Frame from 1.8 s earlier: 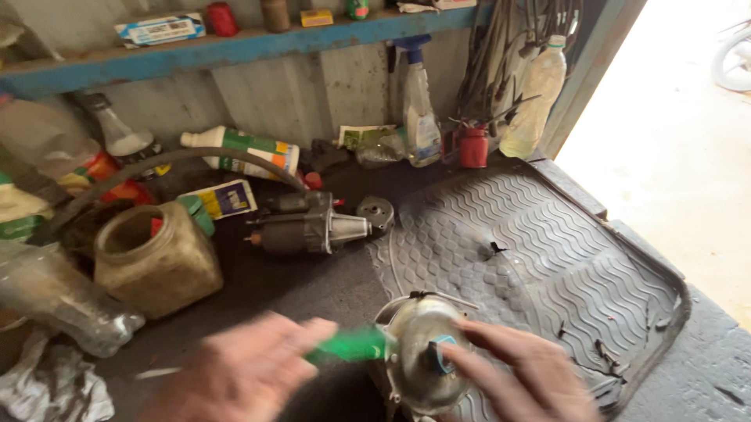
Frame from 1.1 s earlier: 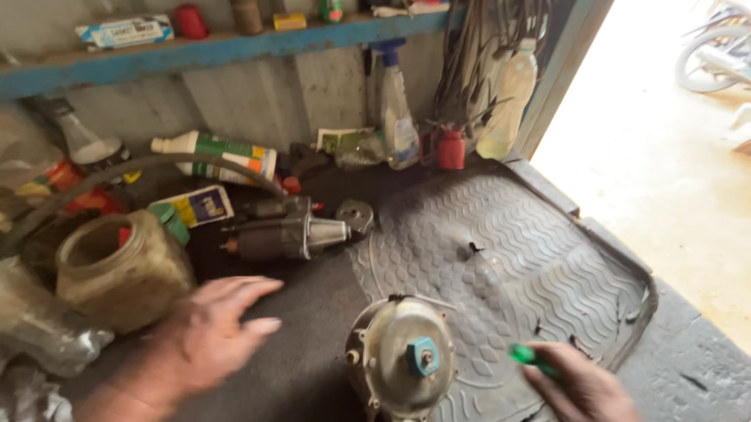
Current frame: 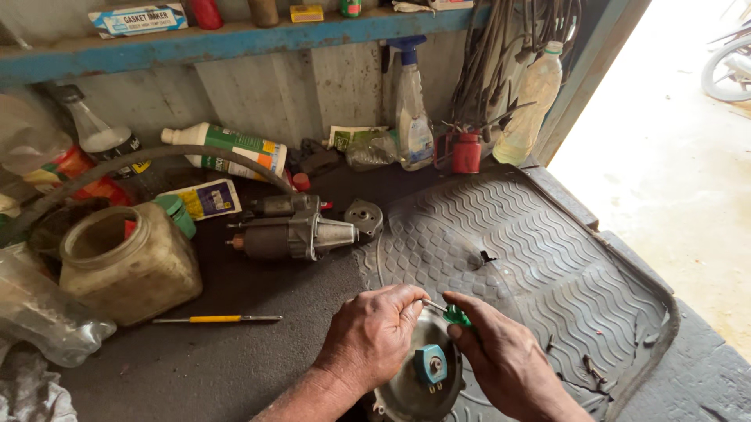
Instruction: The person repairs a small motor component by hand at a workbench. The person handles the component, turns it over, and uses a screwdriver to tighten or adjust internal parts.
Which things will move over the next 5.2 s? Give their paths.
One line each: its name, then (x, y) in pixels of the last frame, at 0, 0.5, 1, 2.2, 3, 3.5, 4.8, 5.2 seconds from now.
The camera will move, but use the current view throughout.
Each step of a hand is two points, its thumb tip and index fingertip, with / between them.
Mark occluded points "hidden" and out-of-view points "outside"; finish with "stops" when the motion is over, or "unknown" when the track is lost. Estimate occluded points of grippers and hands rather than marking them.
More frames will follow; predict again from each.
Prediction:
green screwdriver handle: (459, 316) (458, 324) (455, 342) (464, 292) (471, 335) (475, 325) (346, 253) (355, 247)
left hand: (421, 301)/(422, 302) (414, 306)/(416, 305) (414, 304)/(419, 305) (429, 346)/(420, 313) (433, 314)/(426, 313) (437, 322)/(426, 316) (422, 333)/(420, 312) (412, 354)/(372, 313)
right hand: (456, 329)/(451, 296) (432, 402)/(466, 302) (424, 391)/(469, 320) (478, 281)/(447, 259) (480, 356)/(482, 314) (491, 335)/(479, 305) (328, 269)/(341, 251) (329, 256)/(333, 258)

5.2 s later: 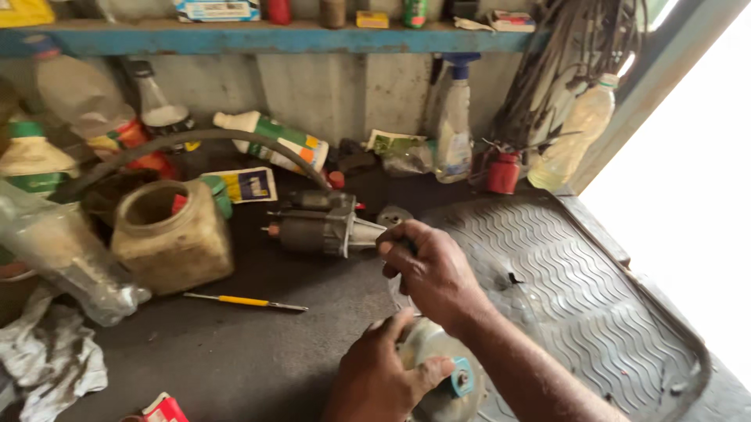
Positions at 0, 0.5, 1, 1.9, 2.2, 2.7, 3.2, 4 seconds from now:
round metal motor component with blue cap: (437, 373) (462, 345) (454, 375) (451, 368) (449, 368) (426, 405) (436, 380) (451, 341)
green screwdriver handle: (405, 247) hidden hidden (524, 320) (497, 298) hidden hidden hidden
L-shaped metal hex key: hidden (443, 295) hidden hidden (468, 312) hidden hidden hidden
left hand: (445, 362)/(405, 315) (442, 341)/(427, 315) (454, 342)/(428, 335) (458, 346)/(444, 309) (457, 348)/(442, 309) (445, 341)/(430, 311) (437, 332)/(423, 314) (454, 310)/(420, 270)
right hand: (379, 251)/(380, 255) (335, 339)/(361, 306) (392, 278)/(392, 273) (539, 304)/(527, 301) (494, 256)/(491, 256) (379, 283)/(383, 269) (399, 309)/(394, 288) (428, 247)/(420, 237)

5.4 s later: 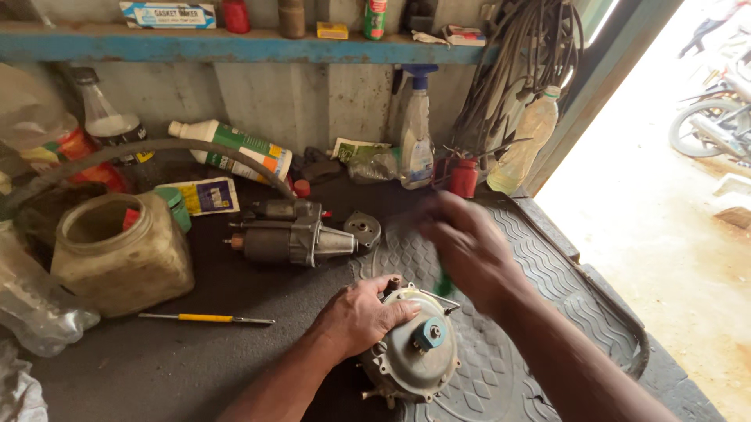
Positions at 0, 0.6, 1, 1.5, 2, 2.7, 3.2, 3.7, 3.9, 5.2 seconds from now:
round metal motor component with blue cap: (413, 346) (414, 353) (416, 356) (393, 373) (380, 353) (453, 341) (451, 340) (447, 342) (447, 344) (432, 370)
green screwdriver handle: (445, 282) (469, 336) (485, 370) (503, 409) (488, 418) (494, 366) (487, 369) (479, 364) (476, 363) (505, 288)
L-shaped metal hex key: (447, 302) (442, 305) (434, 310) (515, 343) (483, 341) (511, 304) (512, 302) (495, 296) (493, 298) (477, 299)
left hand: (418, 307)/(399, 280) (419, 317)/(399, 282) (419, 321)/(401, 283) (389, 391)/(347, 349) (378, 313)/(377, 295) (467, 366)/(446, 296) (465, 365)/(444, 295) (456, 366)/(438, 303) (458, 371)/(440, 303) (472, 323)/(435, 310)
right hand: (420, 232)/(413, 232) (460, 320)/(460, 300) (450, 317)/(452, 317) (492, 337)/(489, 337) (468, 356)/(470, 346) (493, 314)/(500, 305) (491, 311)/(503, 300) (478, 307)/(490, 290) (477, 303)/(483, 291) (518, 269)/(515, 262)

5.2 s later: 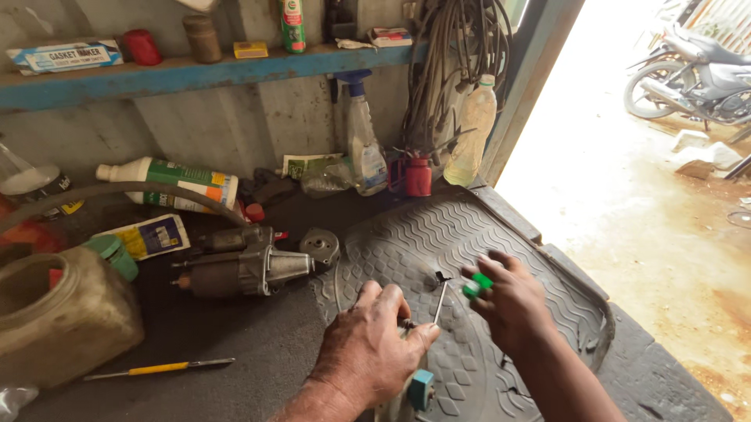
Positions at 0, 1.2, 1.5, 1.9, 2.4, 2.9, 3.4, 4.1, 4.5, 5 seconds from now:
round metal motor component with blue cap: (401, 387) (408, 395) (395, 403) (399, 412) outside (370, 399) (392, 389) (398, 393) stops
green screwdriver handle: (478, 285) (452, 279) (448, 233) (428, 280) (388, 377) (414, 363) (418, 394) (453, 360) (474, 341) (484, 313)
L-shaped metal hex key: (440, 305) (445, 319) (443, 311) (440, 317) (435, 325) (429, 336) (434, 342) (441, 328) (445, 319) (462, 290)
left hand: (435, 332)/(400, 322) (446, 361)/(402, 329) (417, 362)/(400, 360) (416, 348)/(409, 334) (426, 356)/(437, 327) (418, 344)/(428, 327) (424, 324)/(431, 330) (430, 319)/(435, 327) (417, 318)/(428, 321) (421, 317)/(427, 319)
right hand: (487, 264)/(485, 257) (435, 235)/(442, 242) (416, 228)/(423, 232) (375, 236)/(386, 253) (361, 366)/(367, 341) (368, 414)/(374, 393) outside (449, 353)/(435, 328) (454, 330)/(455, 310) (445, 314)/(452, 284)

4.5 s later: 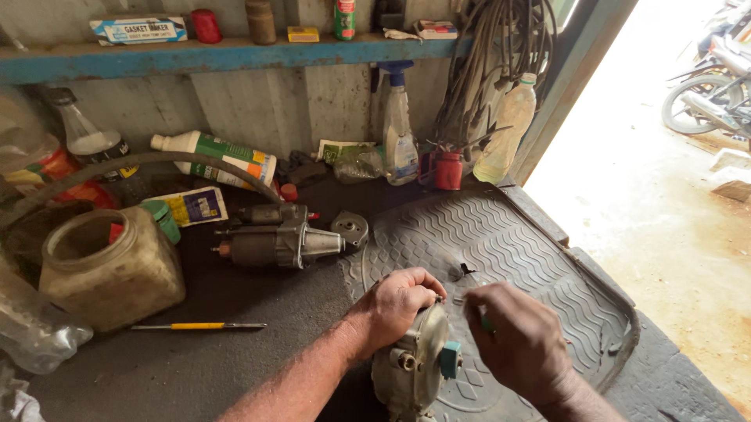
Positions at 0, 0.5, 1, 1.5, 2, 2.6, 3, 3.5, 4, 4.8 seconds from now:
round metal motor component with blue cap: (410, 363) (414, 362) (413, 361) (416, 363) (416, 361) (420, 354) (423, 353) (420, 356) (407, 379) (427, 365)
green screwdriver handle: (486, 320) (496, 296) (495, 301) (489, 296) (512, 342) (487, 219) (484, 222) (462, 248) (450, 340) (469, 339)
L-shaped metal hex key: (459, 299) (476, 274) (476, 277) (469, 274) (469, 277) (473, 271) (476, 273) (465, 293) hidden hidden
left hand: (432, 297)/(442, 301) (436, 296)/(440, 299) (436, 294)/(440, 298) (440, 295)/(443, 300) (446, 299)/(455, 302) (451, 293)/(455, 300) (454, 292)/(457, 298) (457, 296)/(452, 301) (452, 305)/(449, 308) (467, 303)/(464, 304)
right hand: (467, 310)/(469, 291) (458, 296)/(467, 269) (458, 301)/(468, 272) (455, 298)/(462, 271) (486, 279)/(482, 263) (485, 173)/(472, 169) (481, 178)/(470, 176) (462, 180)/(449, 211) (418, 315)/(435, 320) (471, 379)/(481, 355)

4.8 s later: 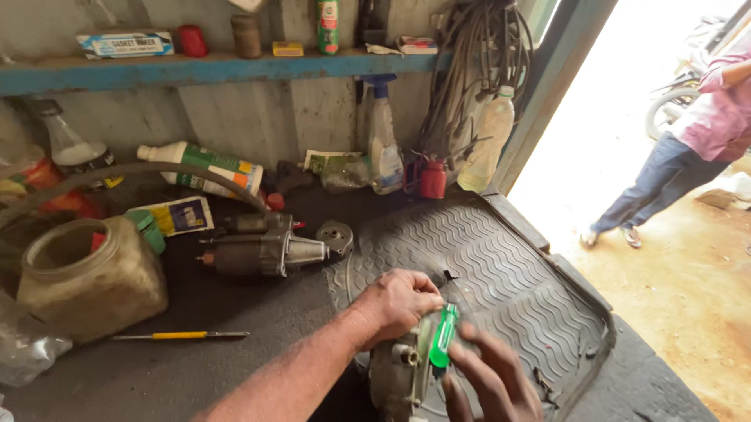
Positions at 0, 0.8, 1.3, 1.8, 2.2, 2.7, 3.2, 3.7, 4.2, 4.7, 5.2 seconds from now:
round metal motor component with blue cap: (404, 366) (394, 358) (399, 362) (397, 363) (395, 361) (396, 364) (401, 359) (406, 355) (404, 357) (398, 366) (394, 378)
green screwdriver handle: (442, 339) (444, 321) (468, 304) (470, 297) (465, 294) (456, 290) (481, 224) (469, 231) (465, 233) (436, 262) (429, 323)
L-shaped metal hex key: hidden hidden (458, 285) (457, 282) (453, 280) (442, 272) (452, 278) (455, 281) (453, 282) hidden hidden
left hand: (441, 304)/(439, 305) (425, 296)/(424, 302) (418, 294)/(423, 301) (416, 296)/(420, 301) (415, 293)/(420, 299) (420, 292)/(425, 298) (435, 302)/(435, 307) stops
right hand: (445, 377)/(453, 353) (438, 314)/(433, 296) (439, 308)/(443, 294) (436, 304)/(445, 279) (433, 302)/(440, 275) (427, 296)/(431, 276) (484, 198)/(477, 185) (470, 198)/(461, 192) (458, 204)/(449, 199) (440, 213)/(438, 250) (387, 302)/(408, 316)

